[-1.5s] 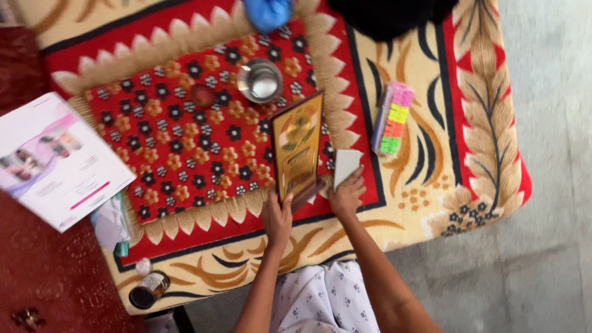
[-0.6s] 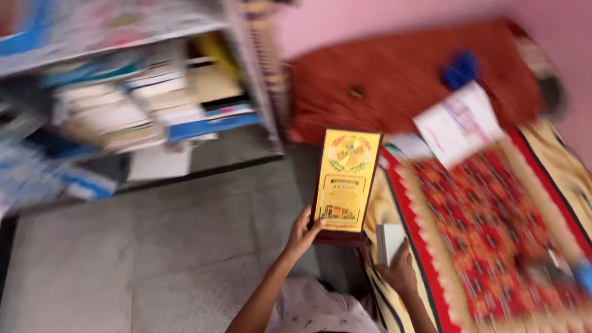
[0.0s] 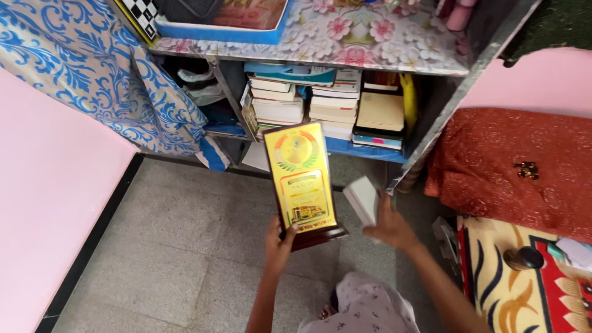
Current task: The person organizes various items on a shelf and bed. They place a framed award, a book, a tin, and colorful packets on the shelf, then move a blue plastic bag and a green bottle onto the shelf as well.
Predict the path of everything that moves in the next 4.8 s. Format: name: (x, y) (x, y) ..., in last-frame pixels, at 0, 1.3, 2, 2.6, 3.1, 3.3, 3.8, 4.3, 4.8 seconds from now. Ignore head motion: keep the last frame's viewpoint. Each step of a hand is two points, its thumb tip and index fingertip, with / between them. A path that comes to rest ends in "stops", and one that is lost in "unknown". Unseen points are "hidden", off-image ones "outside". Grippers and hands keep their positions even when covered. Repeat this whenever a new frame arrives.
gold award plaque with wooden frame: (302, 183) (256, 59) outside outside outside outside outside outside outside
white rectangular box: (364, 200) (316, 30) (320, 27) stops
left hand: (295, 223)/(292, 217) (246, 90)/(244, 84) (181, 27)/(171, 23) (249, 17)/(245, 13) (358, 2)/(350, 3) (386, 11)/(378, 10) (414, 19)/(409, 14) outside outside
right hand: (365, 230)/(385, 188) (306, 37)/(303, 16) (210, 21)/outside (276, 3)/outside outside (419, 10)/outside (450, 21)/(462, 15) (422, 16)/(431, 8) outside

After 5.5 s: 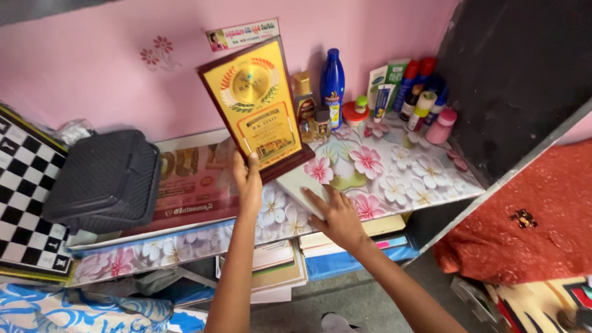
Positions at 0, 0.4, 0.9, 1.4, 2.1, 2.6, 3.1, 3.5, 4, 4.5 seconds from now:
gold award plaque with wooden frame: (258, 109) (229, 111) (210, 125) (202, 109) (196, 123) (207, 120) (208, 123) (204, 122) stops
white rectangular box: (303, 188) (297, 203) (301, 198) (311, 192) (311, 191) (311, 191) (312, 191) (314, 189) stops
dark grey lidded plastic basket: (104, 180) (104, 180) (104, 180) (104, 180) (104, 180) (104, 180) (104, 180) (104, 180) (104, 180) (90, 177)
left hand: (254, 155)/(247, 143) (237, 157)/(227, 146) (221, 167)/(208, 156) (192, 148)/(185, 141) (188, 147)/(182, 141) (209, 150)/(188, 141) (207, 153)/(190, 142) (205, 145)/(175, 128) (183, 126)/(148, 109) (148, 177)/(123, 149)
right hand: (311, 219)/(305, 188) (302, 236)/(303, 197) (302, 228)/(299, 199) (308, 222)/(306, 194) (304, 218)/(304, 191) (302, 217)/(301, 190) (303, 217)/(302, 191) (301, 216)/(302, 189) (286, 203)/(294, 164) (220, 134)/(220, 116)

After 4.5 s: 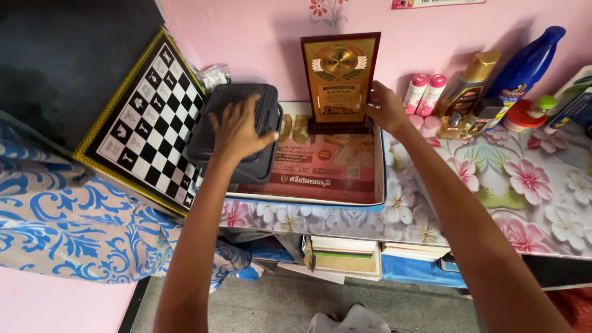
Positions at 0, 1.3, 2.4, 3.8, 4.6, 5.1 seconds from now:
gold award plaque with wooden frame: (339, 81) (304, 82) (307, 65) (240, 69) stops
left hand: (274, 136)/(255, 97) (264, 158)/(241, 107) (262, 166)/(239, 116) (263, 161)/(234, 115) (267, 158)/(239, 112) (422, 174)/(441, 151)
right hand: (359, 102)/(364, 80) (325, 99)/(324, 87) (326, 88)/(328, 84) (284, 113)/(280, 110) (337, 121)/(323, 110) (443, 216)/(469, 181)

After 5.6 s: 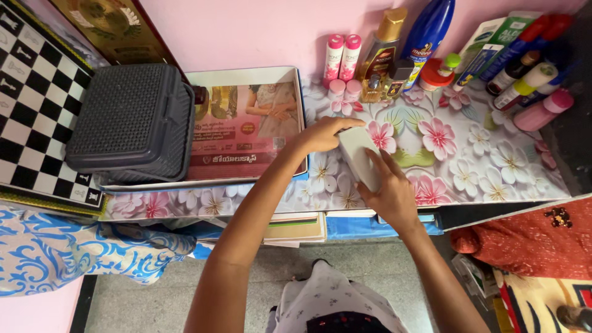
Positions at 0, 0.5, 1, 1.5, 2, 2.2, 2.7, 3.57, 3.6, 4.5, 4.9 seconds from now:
white rectangular box: (362, 157) (363, 155) (366, 156) (368, 158) (372, 161) (373, 160) (280, 145) (244, 153) (244, 153) (224, 108) (208, 124)
left hand: (336, 138)/(364, 124) (350, 135)/(364, 124) (348, 136)/(361, 123) (346, 130)/(360, 121) (351, 147)/(361, 125) (344, 153)/(368, 126) (261, 145)/(262, 112) (224, 167)/(227, 146) (223, 166)/(227, 146) (206, 116)/(208, 108) (205, 149)/(203, 143)
right hand: (358, 186)/(370, 149) (355, 186)/(371, 147) (358, 199)/(370, 168) (360, 195)/(371, 171) (367, 192)/(374, 169) (377, 183)/(384, 159) (321, 161)/(308, 136) (297, 158)/(283, 136) (297, 158)/(283, 136) (256, 125)/(248, 92) (245, 118)/(224, 108)

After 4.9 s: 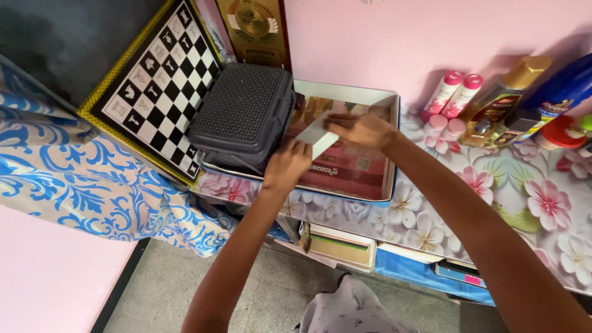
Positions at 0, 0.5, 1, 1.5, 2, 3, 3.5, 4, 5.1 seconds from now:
white rectangular box: (317, 137) (295, 142) (297, 144) (306, 134) stops
small jar with black lid: outside outside outside outside outside outside outside outside (410, 218)
left hand: (301, 156)/(301, 150) (289, 173)/(296, 164) (281, 179)/(294, 161) (406, 228)/(425, 220) outside outside outside outside (370, 240)/(346, 208)
right hand: (343, 137)/(327, 124) (327, 133)/(302, 114) (320, 132)/(305, 114) (426, 217)/(433, 183) outside outside outside outside (384, 213)/(407, 142)

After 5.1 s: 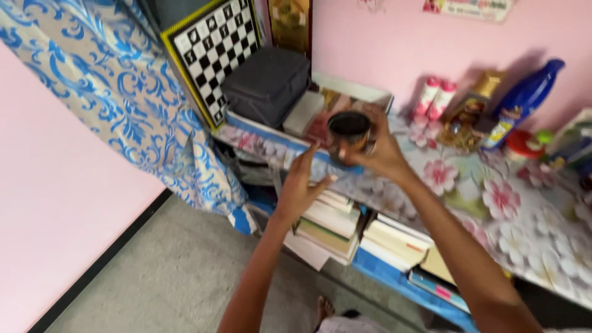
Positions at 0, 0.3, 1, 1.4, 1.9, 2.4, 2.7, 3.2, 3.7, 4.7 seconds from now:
small jar with black lid: (350, 136) (339, 74) (323, 77) (323, 77) (323, 77) hidden hidden hidden hidden hidden
left hand: (330, 177)/(315, 144) (301, 131)/(299, 115) (296, 128)/(300, 120) (298, 126)/(302, 118) (407, 184)/(420, 176) outside outside outside outside outside
right hand: (343, 154)/(366, 104) (334, 89)/(349, 60) (331, 104)/(332, 88) (334, 109)/(336, 98) (431, 198)/(451, 175) outside outside outside outside outside

